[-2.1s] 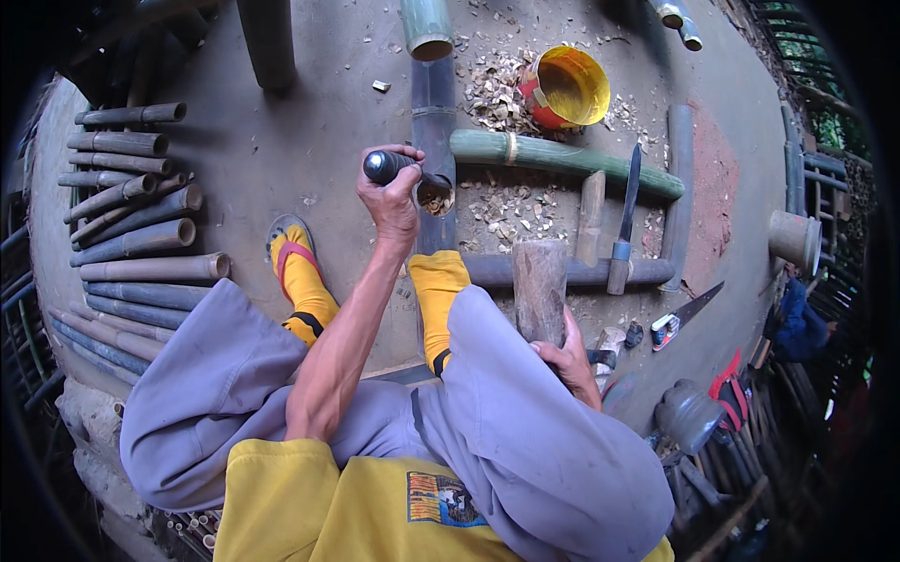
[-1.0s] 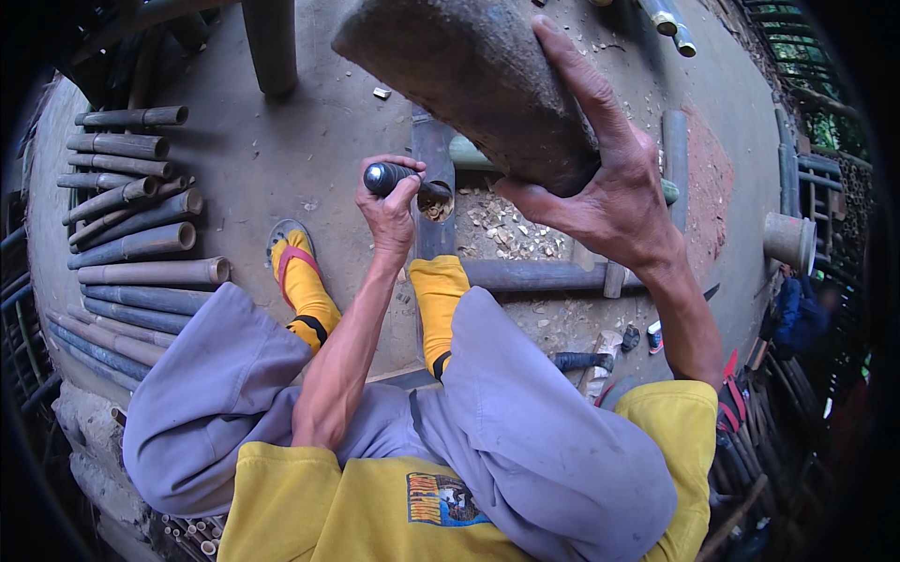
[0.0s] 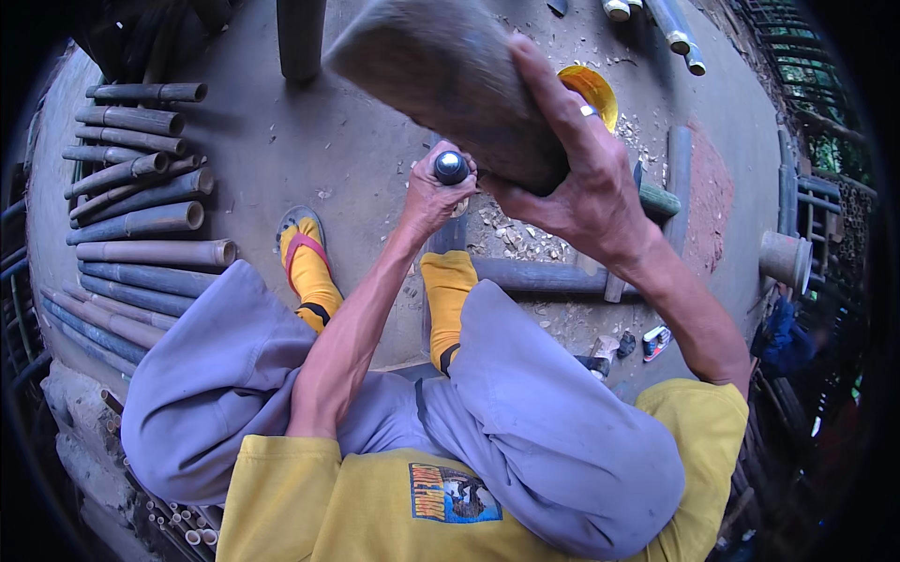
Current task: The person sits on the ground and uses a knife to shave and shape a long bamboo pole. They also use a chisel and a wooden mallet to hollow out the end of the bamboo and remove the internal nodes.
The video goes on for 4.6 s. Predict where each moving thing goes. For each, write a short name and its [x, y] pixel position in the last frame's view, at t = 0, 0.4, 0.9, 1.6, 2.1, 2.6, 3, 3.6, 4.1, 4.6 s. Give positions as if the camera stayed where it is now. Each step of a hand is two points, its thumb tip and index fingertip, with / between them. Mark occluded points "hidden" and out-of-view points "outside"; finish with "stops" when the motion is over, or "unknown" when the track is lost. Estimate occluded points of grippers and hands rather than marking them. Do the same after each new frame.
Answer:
black-handled chisel: [450, 171] [471, 171] [462, 180] [410, 202] [406, 191] [440, 187] [466, 186] [483, 183] [426, 182] [495, 219]
wooden mallet: [457, 98] [512, 126] [511, 165] [556, 223] [458, 153] [431, 175] [478, 148] [531, 181] [550, 194] [542, 185]
left hand: [475, 179]/[470, 160] [487, 189]/[483, 165] [483, 197]/[480, 171] [411, 218]/[415, 188] [423, 208]/[425, 175] [465, 208]/[453, 159] [488, 202]/[487, 164] [499, 203]/[507, 170] [445, 179]/[434, 167] [532, 224]/[540, 203]
right hand: [490, 186]/[464, 77] [527, 208]/[545, 106] [531, 234]/[534, 140] [549, 258]/[582, 180] [496, 226]/[501, 127] [489, 225]/[434, 135] [530, 221]/[517, 120] [540, 239]/[554, 152] [544, 235]/[578, 148] [544, 238]/[575, 149]

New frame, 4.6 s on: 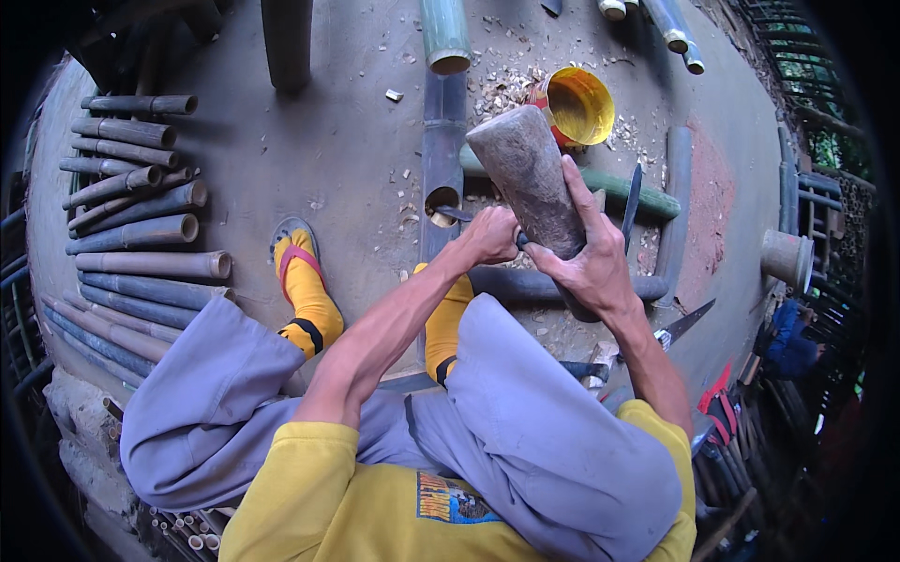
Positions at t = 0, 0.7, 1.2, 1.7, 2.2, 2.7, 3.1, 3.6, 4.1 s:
black-handled chisel: [492, 229] [482, 163] [496, 174] [487, 186] [446, 185] [469, 211] [485, 230] [498, 231] [494, 215]
wooden mallet: [537, 197] [581, 271] [593, 264] [550, 194] [519, 176] [494, 191] [609, 195] [610, 227] [597, 230]
left hand: [529, 234]/[537, 213] [494, 178]/[492, 146] [500, 195]/[516, 164] [491, 206]/[505, 174] [464, 203]/[471, 182] [453, 210]/[457, 174] [502, 233]/[505, 215] [510, 238]/[516, 216] [509, 225]/[509, 202]
right hand: [539, 250]/[571, 160] [559, 293]/[612, 237] [569, 284]/[627, 240] [542, 241]/[602, 176] [530, 254]/[563, 151] [510, 249]/[541, 158] [581, 230]/[651, 168] [583, 251]/[647, 203] [561, 258]/[630, 211]

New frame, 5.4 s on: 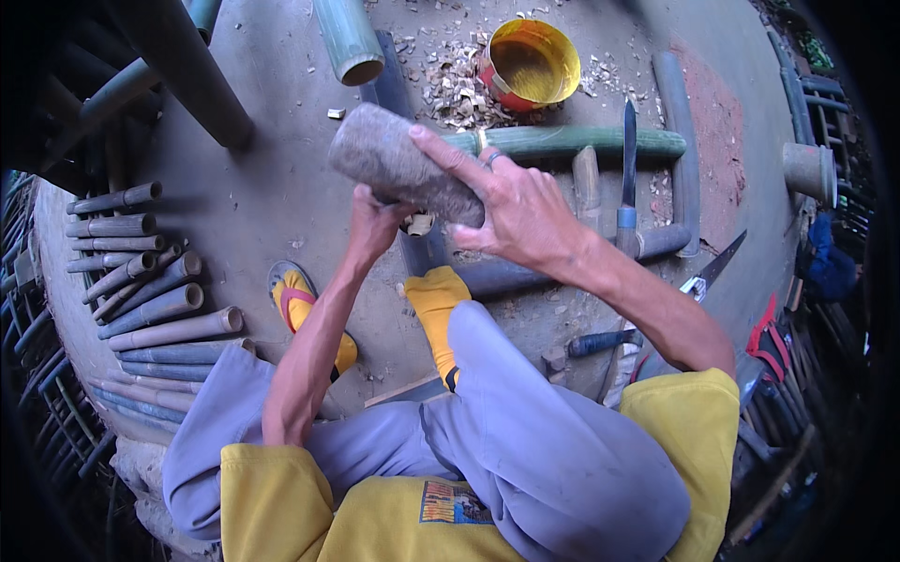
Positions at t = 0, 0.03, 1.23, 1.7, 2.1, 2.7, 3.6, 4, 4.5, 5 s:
black-handled chisel: [392, 188] [391, 188] [371, 198] [540, 330] [593, 330] [587, 274] [577, 273] [603, 300] [599, 313] [594, 323]
wooden mallet: [415, 171] [419, 162] [527, 258] [542, 308] [540, 311] stops
left hand: [419, 197]/[415, 177] [423, 192]/[420, 172] [398, 197]/[390, 184] [542, 301]/[545, 287] [519, 334]/[566, 307] [421, 209]/[409, 210] [444, 245]/[416, 228] [421, 234]/[409, 215] [370, 220]/[365, 187] [372, 217]/[359, 191]
right hand: [465, 224]/[423, 129] [473, 219]/[432, 125] [522, 300]/[555, 238] [534, 319]/[559, 284] [577, 284]/[568, 277] [578, 270]/[583, 270] [562, 284]/[574, 275] [579, 287]/[592, 289] [593, 290]/[594, 302] [596, 294]/[619, 290]

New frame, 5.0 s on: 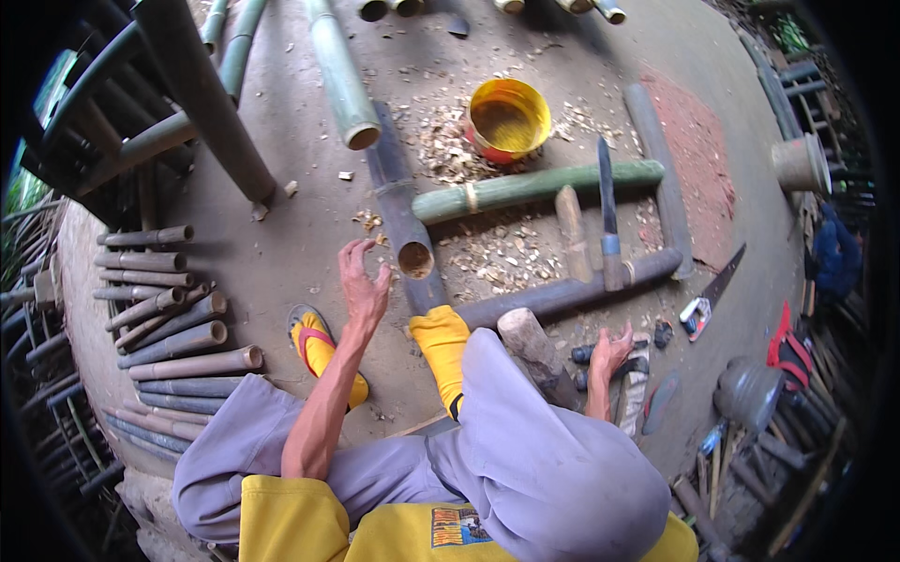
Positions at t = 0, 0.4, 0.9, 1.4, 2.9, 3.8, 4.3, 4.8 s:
long green bamboo pole: [337, 70] [336, 49] [349, 87] [405, 148] [376, 196] [396, 224] [425, 252] [481, 266]
left hand: [387, 265]/[376, 241] [388, 256]/[376, 241] [379, 233]/[376, 224] [443, 216]/[461, 213] [406, 145]/[382, 93] [488, 268]/[425, 158] [516, 295]/[478, 198] [502, 296]/[483, 199]
right hand: [601, 331]/[624, 325] [359, 109]/[389, 102] [408, 223]/[439, 179] [531, 394]/[556, 354] [436, 302]/[453, 256] unknown

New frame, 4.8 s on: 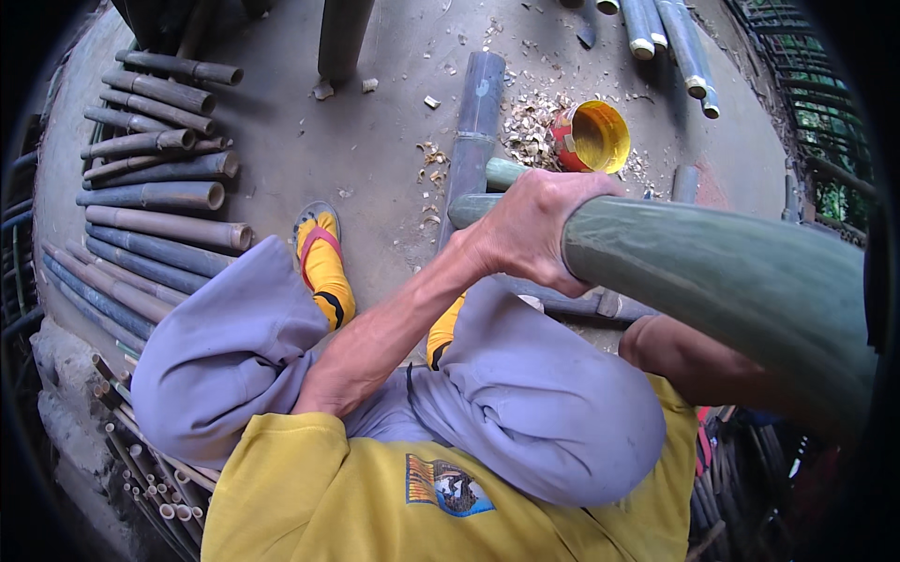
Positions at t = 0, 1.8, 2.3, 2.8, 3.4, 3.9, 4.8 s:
long green bamboo pole: [675, 260] [662, 224] [660, 217] [656, 232] [536, 57] [512, 45] [518, 67]
short knife with thick black-wrapped handle: [579, 383] [579, 383] [579, 383] [579, 383] [579, 383] [547, 361] [473, 259]
left hand: [590, 276]/[616, 200] [594, 244]/[603, 165] [603, 249]/[602, 175] [583, 262]/[595, 182] [542, 191]/[527, 146] [531, 187]/[530, 131] [546, 210]/[532, 154]

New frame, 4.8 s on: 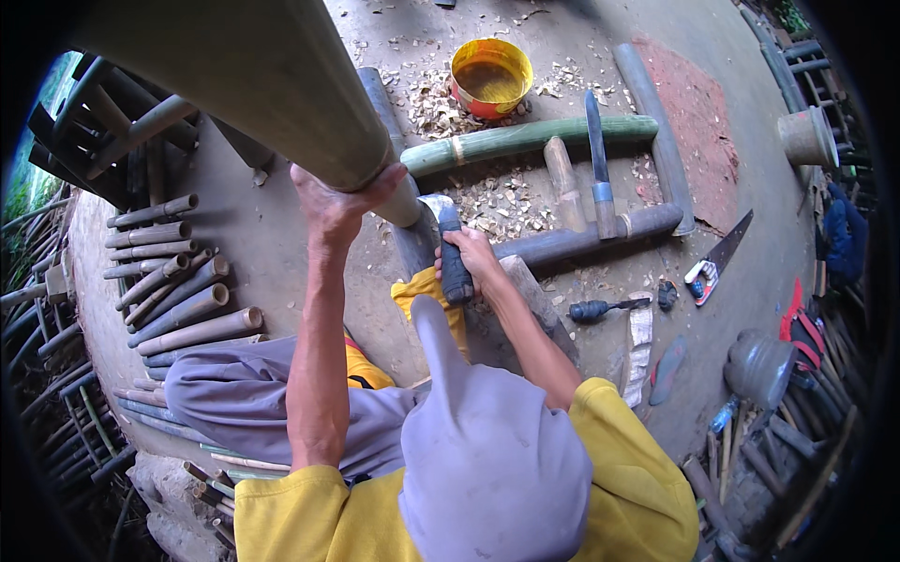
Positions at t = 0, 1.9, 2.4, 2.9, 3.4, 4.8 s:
wooden mallet: [537, 302] [537, 302] [537, 302] [540, 389] hidden hidden
long green bamboo pole: [288, 84] [277, 96] [276, 86] [281, 80] [305, 60] [411, 2]
short knife with thick black-wrapped handle: [451, 253] [612, 364] [603, 369] [603, 369] [603, 369] hidden
left hand: [401, 169]/[368, 131] [362, 153]/[337, 107] [374, 156]/[352, 110] [382, 158]/[360, 117] [408, 158]/[377, 131] [429, 175]/[371, 96]
right hand: [446, 233]/[448, 238] [605, 350]/[615, 368] [542, 342]/[576, 312] [522, 398]/[548, 370] [589, 204]/[617, 188] [595, 202]/[624, 183]

